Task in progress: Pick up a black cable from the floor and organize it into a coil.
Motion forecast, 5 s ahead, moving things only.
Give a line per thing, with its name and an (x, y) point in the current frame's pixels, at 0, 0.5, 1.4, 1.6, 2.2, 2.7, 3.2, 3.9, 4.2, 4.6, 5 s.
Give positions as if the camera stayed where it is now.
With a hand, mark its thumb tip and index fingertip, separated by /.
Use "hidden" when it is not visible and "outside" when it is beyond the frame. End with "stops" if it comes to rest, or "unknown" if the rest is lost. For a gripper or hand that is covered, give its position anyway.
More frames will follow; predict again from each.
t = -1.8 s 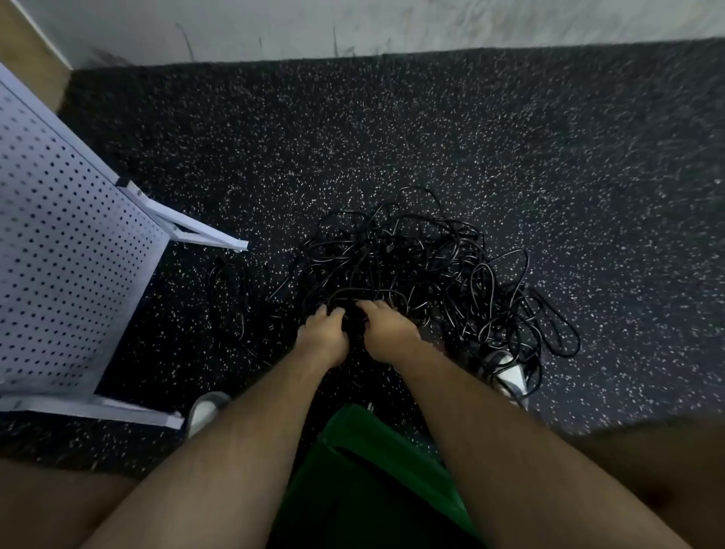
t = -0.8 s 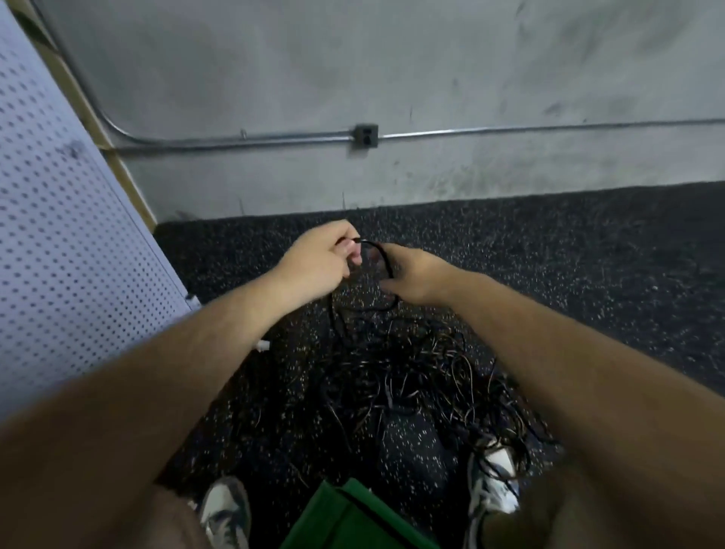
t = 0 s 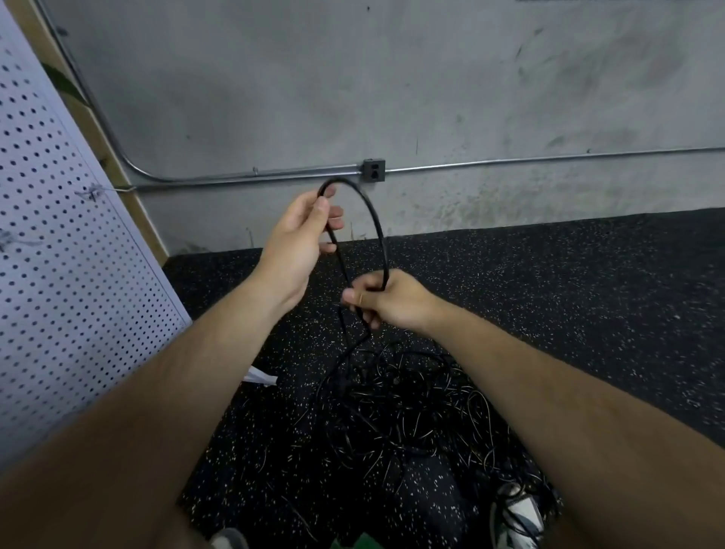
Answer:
black power cable: (356, 260) (402, 219) (389, 256) (420, 235) (404, 213) (366, 284) (391, 206) (375, 216) (394, 220) (356, 262) (403, 202)
left hand: (322, 203)/(337, 196) (388, 320)/(384, 321) (370, 285)/(369, 262) (348, 308)/(355, 322) (370, 324)/(371, 301) (331, 231)/(343, 247) (361, 311)/(364, 295) (353, 295)/(358, 275) (326, 259)/(336, 273) (300, 205)/(329, 220) (343, 309)/(350, 311)
right hand: (346, 293)/(353, 310) (384, 199)/(387, 213) (374, 253)/(374, 256) (412, 219)/(413, 231) (386, 202)/(375, 217) (337, 319)/(346, 305) (374, 190)/(367, 210) (362, 224)/(359, 244) (356, 236)/(366, 236) (328, 280)/(329, 299) (372, 188)/(359, 209)

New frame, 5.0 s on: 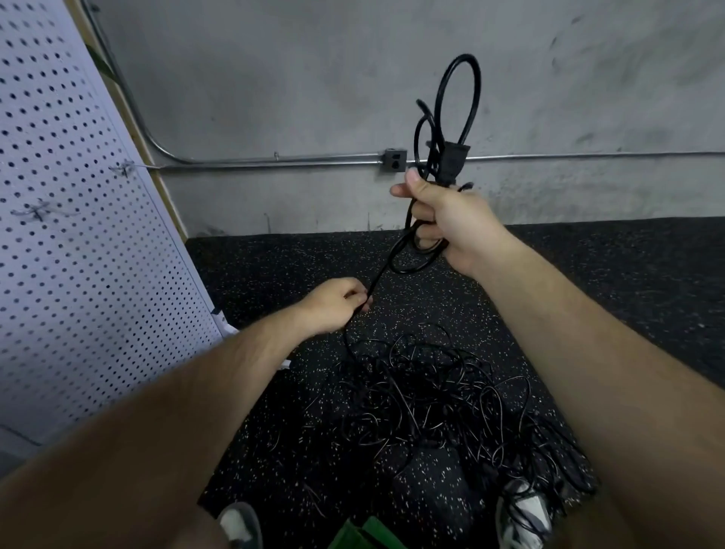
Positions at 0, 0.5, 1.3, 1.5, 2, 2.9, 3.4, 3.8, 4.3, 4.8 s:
black power cable: (434, 190) (379, 270) (398, 248) (382, 247) (393, 193) (396, 250) (398, 252) (382, 236) (411, 228) (394, 247)
left hand: (365, 295)/(372, 298) (362, 206)/(376, 218) (363, 218)/(377, 234) (355, 205)/(377, 212) (374, 282)/(378, 302) (379, 267)/(386, 262) (369, 227)/(369, 216) (356, 204)/(334, 171) (330, 202)/(340, 207) (328, 191)/(319, 210)
right hand: (406, 173)/(390, 194) (346, 313)/(354, 314) (379, 272)/(385, 262) (365, 274)/(372, 276) (383, 173)/(389, 183) (383, 223)/(382, 230) (383, 265)/(387, 253) (366, 241)/(370, 245) (421, 217)/(427, 233) (382, 234)/(389, 259)

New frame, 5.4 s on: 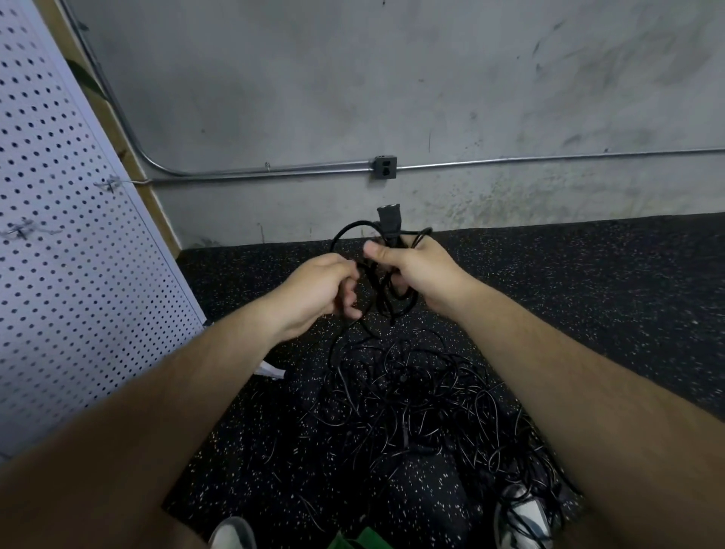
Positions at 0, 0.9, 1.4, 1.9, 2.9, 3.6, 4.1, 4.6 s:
black power cable: (387, 266) (416, 238) (384, 261) (406, 238) (436, 233) (363, 274) (381, 258) (401, 247)
left hand: (352, 269)/(361, 277) (366, 278)/(378, 281) (374, 269)/(386, 261) (390, 297)/(387, 290) (358, 296)/(360, 318) (336, 225)/(348, 250) (334, 260)/(325, 248) (385, 292)/(392, 307)
right hand: (365, 246)/(366, 256) (409, 196)/(407, 212) (354, 249)/(363, 263) (383, 221)/(398, 230) (423, 189)/(432, 210) (336, 281)/(344, 290) (356, 234)/(364, 238) (401, 200)/(389, 223)

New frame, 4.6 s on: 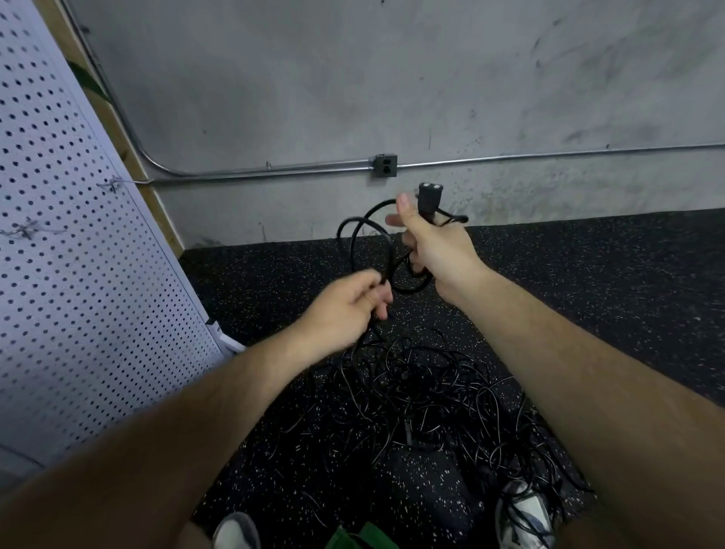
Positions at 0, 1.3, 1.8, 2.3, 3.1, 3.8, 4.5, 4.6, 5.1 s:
black power cable: (399, 243) (411, 246) (390, 252) (366, 271) (360, 239) (348, 254) (359, 231) (352, 231) (299, 209)
left hand: (383, 289)/(390, 303) (292, 232)/(302, 246) (404, 278)/(394, 266) (329, 223)/(343, 228) (338, 226)/(356, 240) (327, 197)/(355, 199) (359, 244)/(370, 247) (348, 234)/(364, 232) (297, 195)/(316, 207)
right hand: (398, 197)/(387, 220) (415, 205)/(417, 219) (380, 210)/(373, 229) (392, 230)/(396, 286) (402, 215)/(389, 218) (341, 288)/(331, 276) (356, 223)/(347, 236) (350, 242)/(350, 214) (362, 313)/(377, 330)

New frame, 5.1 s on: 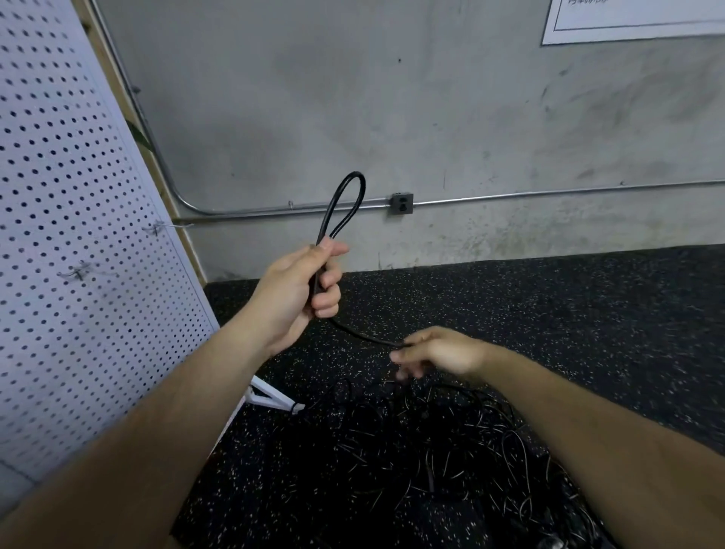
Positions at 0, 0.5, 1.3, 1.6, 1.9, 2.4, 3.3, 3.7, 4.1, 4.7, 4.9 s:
black power cable: (330, 255) (366, 292) (392, 283) (386, 275) (394, 278) (363, 275) (403, 296) (384, 285) (391, 307) (355, 286) (344, 282)
left hand: (331, 243)/(347, 254) (359, 298)/(366, 298) (405, 310)/(403, 288) (394, 290)/(388, 299) (402, 285)/(400, 318) (338, 264)/(347, 268) (399, 302)/(395, 330) (378, 279)/(404, 281) (386, 286)/(406, 298) (320, 228)/(331, 243) (309, 224)/(323, 236)
right hand: (388, 354)/(402, 371) (419, 282)/(419, 292) (413, 245)/(400, 244) (407, 229)/(403, 217) (418, 224)/(406, 202) (428, 234)/(424, 243) (427, 201)/(452, 218) (401, 257)/(394, 246) (406, 266)/(384, 265) (358, 323)/(359, 340) (362, 322)/(353, 348)

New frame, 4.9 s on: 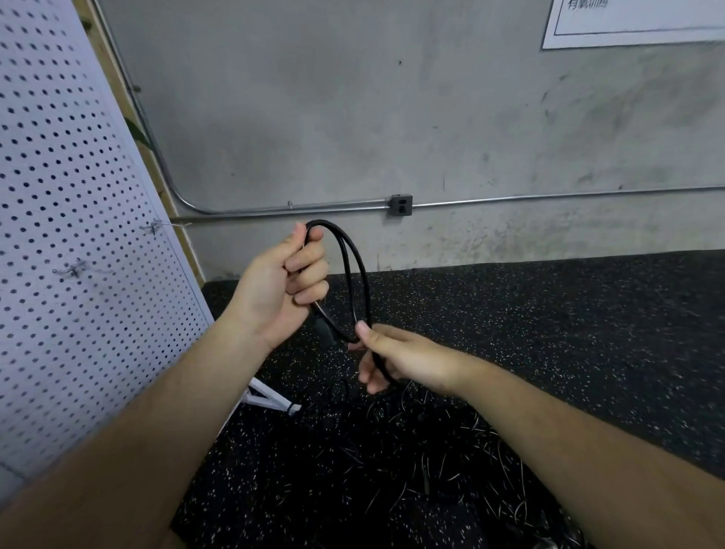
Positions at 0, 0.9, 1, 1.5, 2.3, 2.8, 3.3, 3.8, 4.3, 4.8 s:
black power cable: (339, 283) (321, 296) (329, 301) (373, 311) (270, 242) (281, 254) (360, 299) (365, 278) (249, 232) (253, 253)
left hand: (304, 225)/(318, 237) (317, 244)/(335, 262) (325, 250)/(344, 270) (362, 264)/(380, 291) (225, 196)/(244, 204) (251, 214)/(275, 223) (353, 263)/(370, 278) (326, 220)/(341, 237) (188, 184)/(204, 194) (241, 211)/(263, 224)
right hand: (356, 323)/(348, 349) (379, 337)/(377, 334) (384, 317)/(382, 315) (404, 252)/(418, 260) (397, 368)/(406, 389) (387, 368)/(381, 365) (394, 268)/(388, 280) (404, 273)/(397, 296) (397, 374)/(395, 398) (374, 350)/(363, 359)

